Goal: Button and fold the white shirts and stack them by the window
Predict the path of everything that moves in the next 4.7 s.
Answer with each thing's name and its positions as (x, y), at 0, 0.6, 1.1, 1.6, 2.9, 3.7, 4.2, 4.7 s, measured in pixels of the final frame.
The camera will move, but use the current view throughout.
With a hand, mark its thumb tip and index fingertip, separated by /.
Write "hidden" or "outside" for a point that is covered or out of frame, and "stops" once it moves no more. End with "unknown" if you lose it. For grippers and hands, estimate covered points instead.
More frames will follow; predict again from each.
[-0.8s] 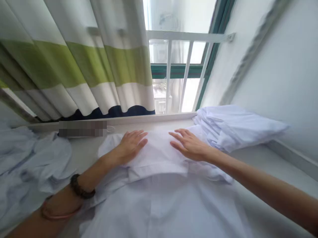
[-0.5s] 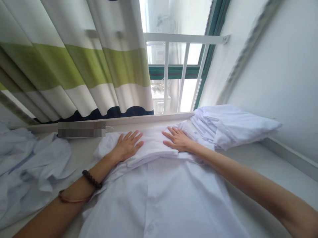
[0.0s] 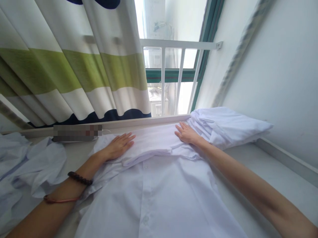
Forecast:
white button-up shirt: (149, 182) (150, 185) (150, 186) (150, 187) (150, 189) stops
left hand: (133, 141)/(134, 136) (139, 156)/(140, 153) (136, 159)/(139, 155) unknown
right hand: (176, 132)/(177, 125) (169, 160)/(163, 153) (170, 152)/(163, 151) (168, 145)/(169, 146) (164, 154)/(167, 152) (169, 156)/(172, 152) (160, 161)/(167, 161) (170, 158)/(173, 154)

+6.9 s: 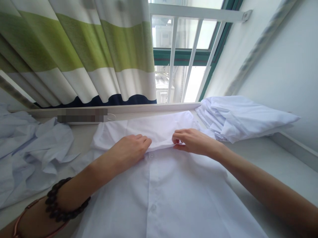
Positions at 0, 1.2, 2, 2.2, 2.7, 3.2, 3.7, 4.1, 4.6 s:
white button-up shirt: (156, 174) (156, 175) (156, 175) (154, 175) (154, 172) (153, 173) (153, 174) (152, 164) (152, 163)
left hand: (142, 153)/(145, 152) (150, 154)/(143, 156) (146, 149)/(143, 146) (146, 149)/(142, 144) (141, 148)/(152, 150) (147, 160)/(153, 143) (133, 141)/(135, 132) (132, 139)/(134, 128) (126, 140)/(135, 138)
right hand: (175, 146)/(176, 147) (171, 152)/(174, 149) (174, 144)/(177, 143) (173, 143)/(173, 139) (176, 142)/(170, 145) (177, 160)/(166, 147) (184, 137)/(180, 127) (178, 132)/(175, 123) (172, 132)/(170, 132)

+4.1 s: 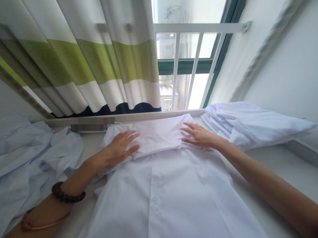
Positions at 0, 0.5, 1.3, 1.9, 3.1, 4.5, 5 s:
white button-up shirt: (158, 173) (159, 172) (157, 174) (161, 173) (160, 158) hidden (158, 154)
left hand: (138, 147)/(140, 136) (133, 148)/(141, 146) (129, 128)/(130, 124) (128, 126)/(126, 119) (116, 194)/(122, 192) unknown
right hand: (183, 140)/(180, 130) (178, 140)/(176, 140) (179, 121)/(176, 117) (185, 114)/(183, 110) (183, 183)/(187, 182) (155, 189)/(155, 174) (155, 185)/(157, 188)

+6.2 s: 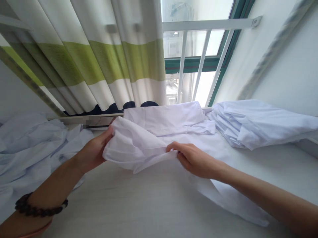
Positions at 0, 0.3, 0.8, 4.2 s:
white button-up shirt: (167, 145) (167, 147) (168, 146) (172, 161)
left hand: (118, 128)/(129, 132) (117, 183)/(138, 151) (126, 143)/(127, 139) (118, 167)/(116, 168)
right hand: (179, 154)/(166, 154) (174, 160)/(167, 161) (169, 162)/(174, 165) (192, 165)/(197, 162)

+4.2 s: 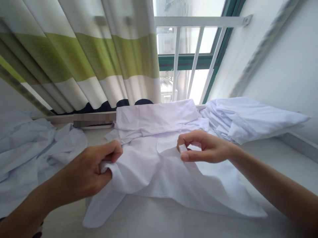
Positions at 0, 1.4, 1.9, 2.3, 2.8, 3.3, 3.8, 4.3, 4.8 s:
white button-up shirt: (164, 157) (164, 163) (165, 162) (166, 163) (168, 163) (167, 160) (160, 128) (163, 143) (159, 129)
left hand: (109, 166)/(107, 167) (137, 202)/(151, 187) (124, 166)/(112, 172) unknown
right hand: (183, 161)/(188, 158) (171, 195)/(175, 185) (176, 185)/(186, 179) (186, 187)/(190, 181) (166, 113)/(165, 109) (184, 107)/(184, 105) (209, 55)/(217, 55) (200, 90)/(196, 87) (215, 40)/(213, 36)

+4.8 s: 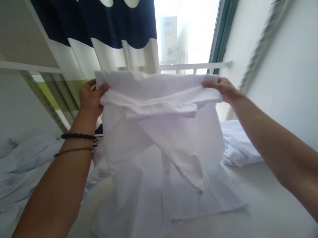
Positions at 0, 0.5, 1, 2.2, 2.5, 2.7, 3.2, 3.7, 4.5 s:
white button-up shirt: (164, 152) (168, 175) (169, 176) (174, 177) stops
left hand: (110, 82)/(99, 80) (143, 125)/(142, 120) (153, 140)/(153, 133) (143, 165)/(142, 168) (140, 169)/(146, 166) (142, 154)/(144, 152) (158, 155)/(163, 148) (156, 155)/(165, 147) (154, 160)/(160, 161)
right hand: (203, 85)/(202, 82) (187, 115)/(188, 113) (177, 133)/(176, 126) (225, 171)/(217, 171) (200, 180)/(193, 168) (194, 165)/(190, 168) (188, 150)/(183, 142) (185, 140)/(180, 137) (190, 167)/(187, 165)

